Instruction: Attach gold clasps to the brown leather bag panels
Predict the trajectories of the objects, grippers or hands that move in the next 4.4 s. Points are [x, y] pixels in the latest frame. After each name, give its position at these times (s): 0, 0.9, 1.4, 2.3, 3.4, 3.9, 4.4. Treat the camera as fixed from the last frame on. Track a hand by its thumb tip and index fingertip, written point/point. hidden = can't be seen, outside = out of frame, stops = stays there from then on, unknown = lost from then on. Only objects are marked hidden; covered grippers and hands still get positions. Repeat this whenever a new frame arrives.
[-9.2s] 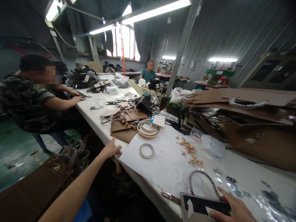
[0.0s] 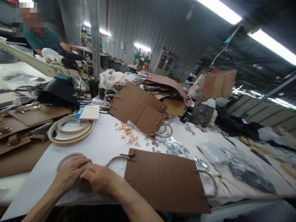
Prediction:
small gold clasp: hidden [130, 174] [128, 157] [137, 150] [125, 159] [124, 163] [124, 176]
left hand: [89, 165]/[89, 163] [132, 173]/[129, 175] [129, 156]/[126, 160] [124, 142]/[123, 141] [117, 166]/[126, 159] [121, 169]/[124, 166] [125, 181]/[125, 176]
right hand: [86, 179]/[83, 182] [131, 177]/[130, 145] [131, 165]/[130, 156] [137, 149]/[136, 149] [127, 155]/[127, 155] [127, 164]/[123, 159] [126, 176]/[122, 175]

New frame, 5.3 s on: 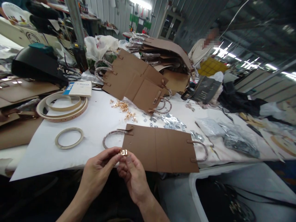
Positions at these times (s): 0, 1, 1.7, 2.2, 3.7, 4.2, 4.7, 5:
small gold clasp: [124, 152] [130, 168] [139, 178] [138, 179] [134, 141] stops
left hand: [121, 156]/[121, 150] [126, 173]/[128, 168] [137, 180]/[142, 179] [132, 179]/[144, 177] [128, 148]/[126, 148] [129, 147]/[123, 149] [129, 146]/[122, 152] [130, 146]/[122, 152]
right hand: [127, 156]/[124, 154] [138, 168]/[132, 165] [143, 174]/[138, 176] [140, 171]/[133, 173] [137, 139]/[135, 141] [137, 140]/[133, 138] [134, 140]/[132, 140] [133, 142]/[131, 141]

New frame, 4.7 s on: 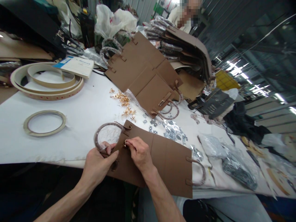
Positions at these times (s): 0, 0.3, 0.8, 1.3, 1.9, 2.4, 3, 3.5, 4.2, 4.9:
left hand: [119, 151]/[108, 156] [120, 150]/[108, 156] [119, 151]/[108, 161] [121, 149]/[107, 154] [121, 150]/[104, 151] [121, 146]/[108, 147] [121, 146]/[107, 147] [120, 145]/[106, 148] [121, 146]/[105, 149] [120, 149]/[106, 155]
right hand: [127, 143]/[124, 142] [125, 146]/[123, 143] [123, 147]/[126, 149] [126, 147]/[123, 143] [125, 146]/[124, 143] [126, 146]/[124, 142] [127, 144]/[125, 142] [128, 143]/[126, 141] [129, 145]/[127, 143] [127, 146]/[125, 144]

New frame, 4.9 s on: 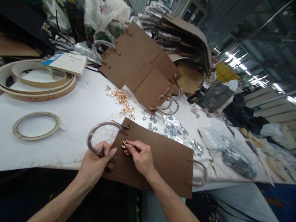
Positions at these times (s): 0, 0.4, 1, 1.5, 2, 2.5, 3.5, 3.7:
small gold clasp: [124, 145] [126, 147] [131, 146] [129, 145] [128, 145] [127, 146] [129, 143] [130, 143]
left hand: [119, 149]/[104, 156] [118, 148]/[105, 150] [125, 142]/[110, 147] [123, 141]/[105, 149] [124, 144]/[108, 154] [123, 146]/[110, 156] [128, 143]/[113, 148] [127, 145]/[114, 150]
right hand: [127, 145]/[125, 143] [128, 148]/[126, 145] [134, 147]/[131, 144] [133, 147]/[130, 144] [131, 147]/[128, 144] [129, 146]/[125, 146] [128, 146]/[128, 144] [128, 147]/[128, 145]

